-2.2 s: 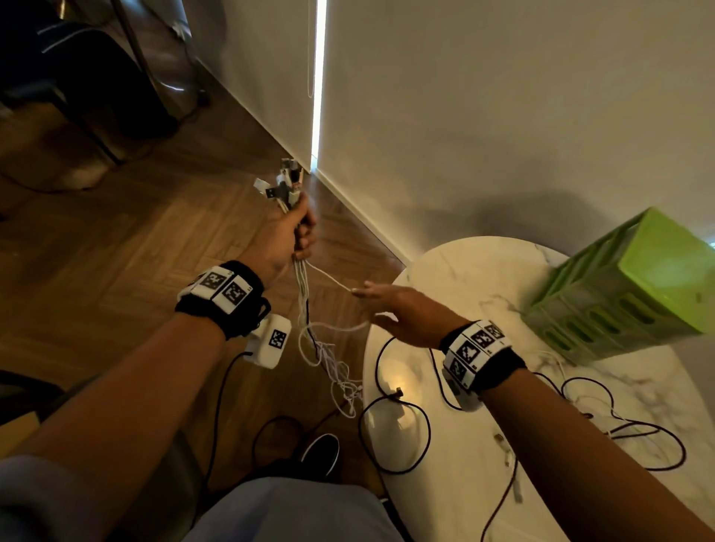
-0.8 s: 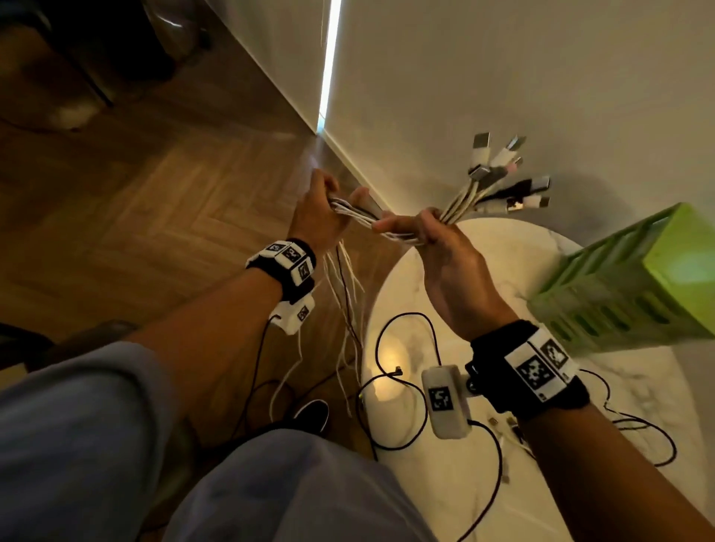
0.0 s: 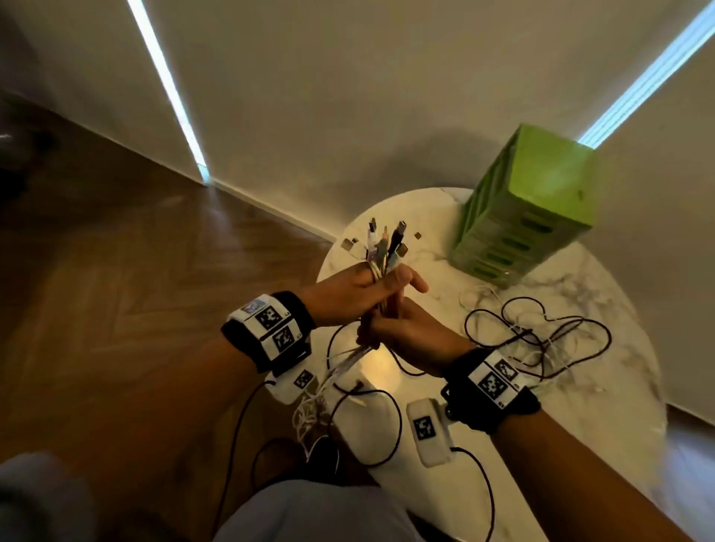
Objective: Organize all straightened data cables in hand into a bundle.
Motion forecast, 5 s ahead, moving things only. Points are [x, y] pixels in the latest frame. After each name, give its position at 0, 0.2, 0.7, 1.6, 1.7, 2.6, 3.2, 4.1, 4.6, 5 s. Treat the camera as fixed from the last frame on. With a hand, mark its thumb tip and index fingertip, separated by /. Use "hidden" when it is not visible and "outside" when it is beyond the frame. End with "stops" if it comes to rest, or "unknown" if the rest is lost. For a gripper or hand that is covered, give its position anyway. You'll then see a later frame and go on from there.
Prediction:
bundle of data cables: [378, 313] [402, 325] [434, 316] [491, 359] [493, 357] [501, 323] [502, 325] [505, 292] [493, 290] [492, 294]
thin white cable: [523, 330] [523, 330] [523, 330] [523, 330] [527, 332] [550, 315] [512, 309] [554, 283] [511, 323] [562, 294]
left hand: [404, 267]/[421, 290] [457, 288]/[455, 321] [479, 254]/[461, 275] [516, 307]/[511, 322] [519, 309]/[513, 324] [538, 253]/[542, 267] [556, 263]/[544, 295] [547, 230]/[549, 283] [537, 222]/[549, 251] [543, 238]/[553, 261]
right hand: [360, 333]/[366, 328] [353, 348]/[357, 351] [406, 360]/[411, 344] [518, 373]/[509, 373] [556, 334]/[548, 336] [601, 313]/[578, 322] [546, 312]/[535, 325] [593, 312]/[584, 334] [553, 354]/[551, 387] [606, 311]/[590, 326]

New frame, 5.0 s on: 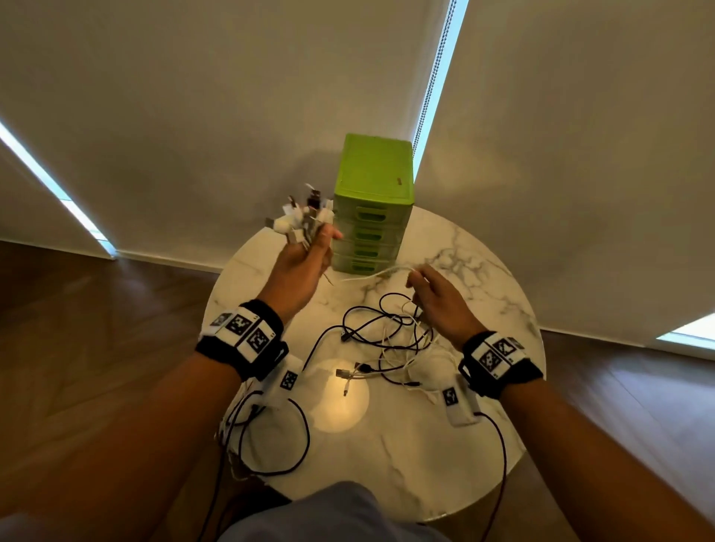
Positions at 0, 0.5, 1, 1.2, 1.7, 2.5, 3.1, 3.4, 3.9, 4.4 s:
bundle of data cables: [299, 285] [294, 291] [125, 330] [56, 354] [4, 407] [6, 393] [85, 350] [115, 336] [80, 348] [150, 330]
thin white cable: [402, 268] [345, 281] [197, 244] [123, 275] [57, 400] hidden hidden hidden hidden hidden
left hand: [324, 226]/[342, 243] [335, 250]/[335, 261] [121, 240]/[146, 255] [25, 259]/[55, 281] [13, 325]/[57, 331] outside/[31, 330] [96, 290]/[101, 301] [140, 359]/[146, 320] [63, 345]/[60, 339] [139, 393]/[142, 360]
right hand: [413, 272]/[410, 288] [344, 282]/[333, 285] [229, 259]/[222, 266] [171, 292]/[163, 298] [152, 357]/[140, 315] [122, 371]/[114, 341] [69, 339]/[47, 345] [89, 319]/[89, 333] [41, 320]/outside [96, 300]/[91, 301]

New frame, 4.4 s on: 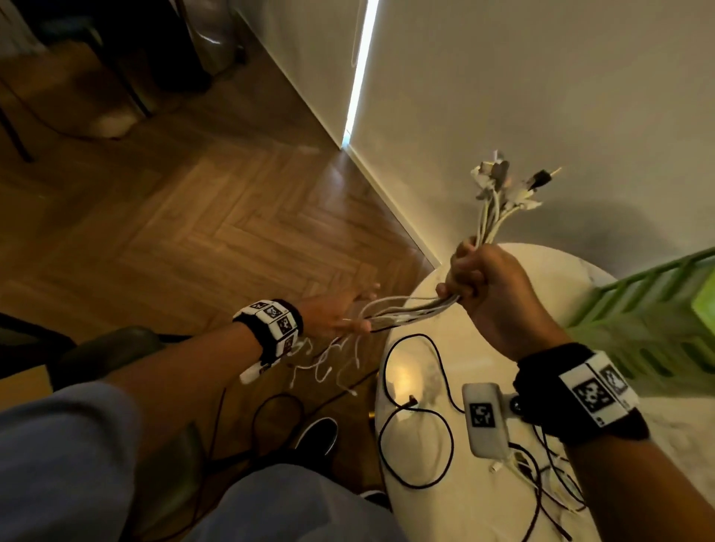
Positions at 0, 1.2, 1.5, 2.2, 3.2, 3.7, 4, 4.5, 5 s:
bundle of data cables: [445, 302] [510, 334] [547, 380] [548, 432] [619, 447] [602, 384] [600, 351] [627, 415] [620, 340]
white USB cable: [547, 486] [547, 486] [547, 486] [532, 458] [569, 411] [542, 399] [561, 406] [576, 395] [548, 406]
left hand: [379, 329]/[380, 292] [572, 302]/[591, 287] [622, 372]/[628, 368] [613, 418]/[609, 414] [687, 415]/[701, 442] [663, 314]/[657, 349] [666, 266]/[664, 295] [708, 399]/[703, 432] [703, 301]/[703, 310]
right hand: [459, 260]/[473, 268] [451, 390]/[465, 364] [530, 512]/[531, 496] [525, 479]/[522, 469] [672, 437]/[676, 435] [617, 462]/[587, 479] [639, 477]/[611, 489] [695, 437]/[665, 409] [606, 493]/[579, 507]

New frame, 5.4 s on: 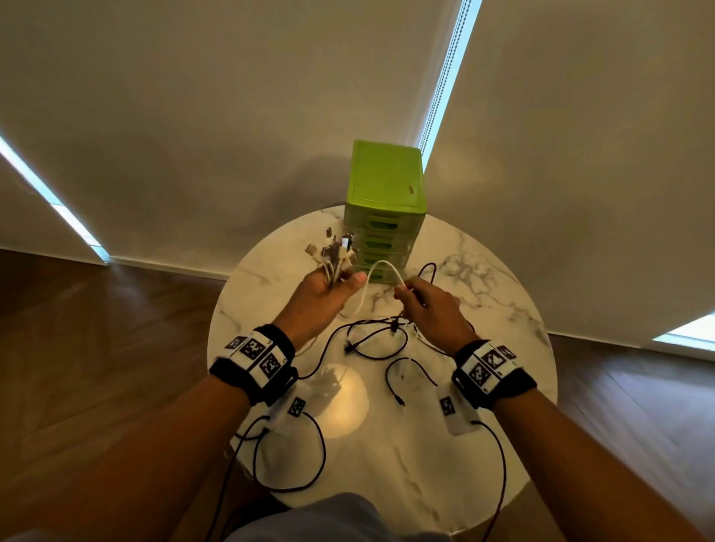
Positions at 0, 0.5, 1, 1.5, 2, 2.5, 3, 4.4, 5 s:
bundle of data cables: [320, 313] [300, 292] [303, 300] [196, 317] [55, 407] [18, 425] [28, 410] [128, 359] [158, 340]
white USB cable: [395, 272] [362, 314] [360, 323] [256, 329] [96, 396] [36, 428] [29, 391] hidden hidden
left hand: [359, 272]/[359, 287] [330, 245]/[331, 238] [343, 255]/[341, 258] [215, 245]/[219, 247] [34, 309]/[55, 320] [1, 336]/[31, 351] outside/[40, 333] [159, 390]/[174, 343] [171, 371]/[171, 362]
right hand: [399, 284]/[397, 296] [400, 349]/[405, 361] [414, 304]/[406, 304] [328, 323]/[324, 323] [186, 414]/[195, 410] [166, 335]/[151, 320] [88, 332]/[76, 334] [83, 343]/[87, 367] [92, 319]/[103, 353]

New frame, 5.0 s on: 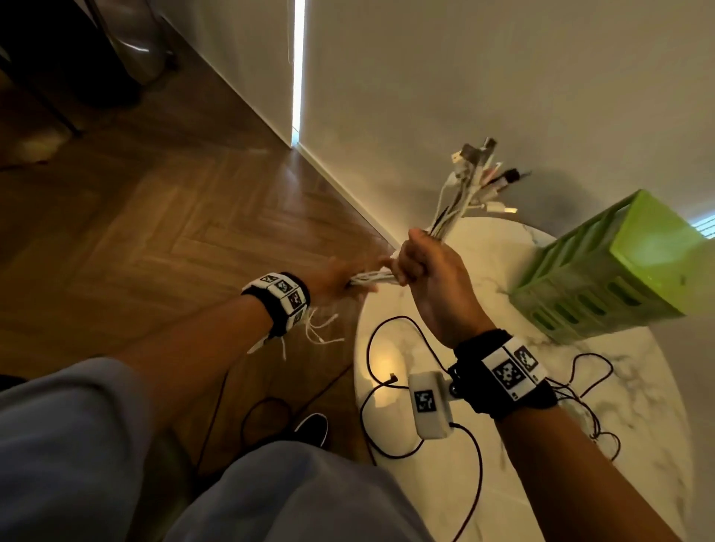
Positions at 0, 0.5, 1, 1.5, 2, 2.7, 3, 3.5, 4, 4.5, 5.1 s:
bundle of data cables: [402, 268] [431, 305] [469, 340] [499, 355] [524, 374] [556, 389] [553, 359] [543, 342] [550, 351] [533, 295] [535, 336]
black USB cable: [587, 413] [587, 413] [587, 413] [587, 413] [661, 485] [706, 493] [630, 446] [702, 448] [620, 454] [671, 418] [635, 401]
left hand: [368, 290]/[368, 281] [471, 270]/[476, 271] [555, 321]/[510, 349] [565, 347]/[531, 348] [570, 368]/[562, 363] [613, 347]/[592, 372] [601, 309]/[588, 345] [604, 303]/[595, 345] [611, 324]/[605, 351] [598, 260]/[588, 281] [612, 332]/[586, 334]
right hand: [408, 231]/[413, 268] [413, 315]/[433, 314] [431, 321]/[423, 327] [562, 389]/[575, 381] [617, 416]/[602, 428] [591, 394]/[577, 399] [556, 409]/[547, 423] [639, 385]/[620, 399] [559, 369]/[548, 378] [607, 407]/[590, 433] [578, 381]/[563, 388]

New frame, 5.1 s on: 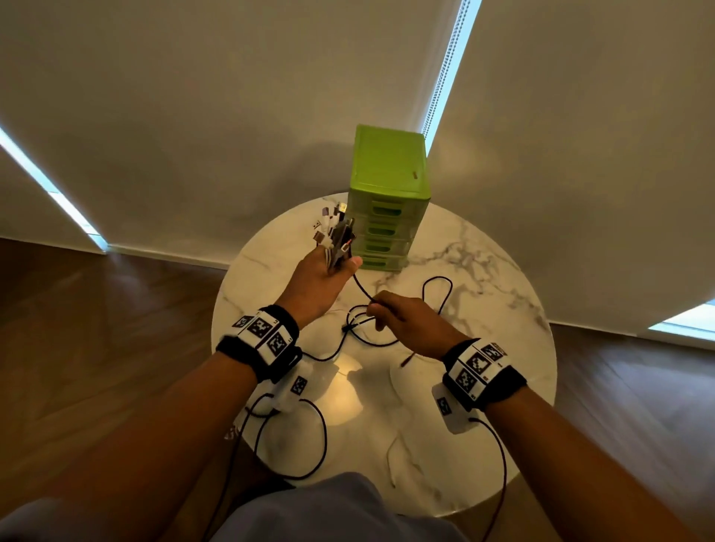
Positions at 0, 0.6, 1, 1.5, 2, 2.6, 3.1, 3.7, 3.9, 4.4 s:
bundle of data cables: [317, 296] [160, 321] [44, 390] [26, 425] [19, 399] [87, 345] [140, 346] [137, 315] [155, 316] [169, 325]
black USB cable: [374, 302] [255, 244] [134, 346] [80, 409] [99, 392] hidden hidden hidden hidden hidden
left hand: [360, 254]/[353, 266] [158, 239]/[176, 256] [11, 307]/[36, 322] [33, 339]/[46, 360] outside/[9, 329] [94, 302]/[101, 302] [190, 399]/[196, 381] [175, 395]/[149, 410] [163, 388]/[164, 364] [170, 291]/[198, 291]
right hand: [372, 305]/[371, 317] [275, 271]/[275, 270] [184, 366]/[182, 361] [68, 343]/[58, 333] [174, 386]/[158, 390] [75, 351]/[76, 365] [93, 319]/[116, 317] [72, 263]/[97, 270] [98, 295]/[112, 285] [154, 358]/[136, 345]

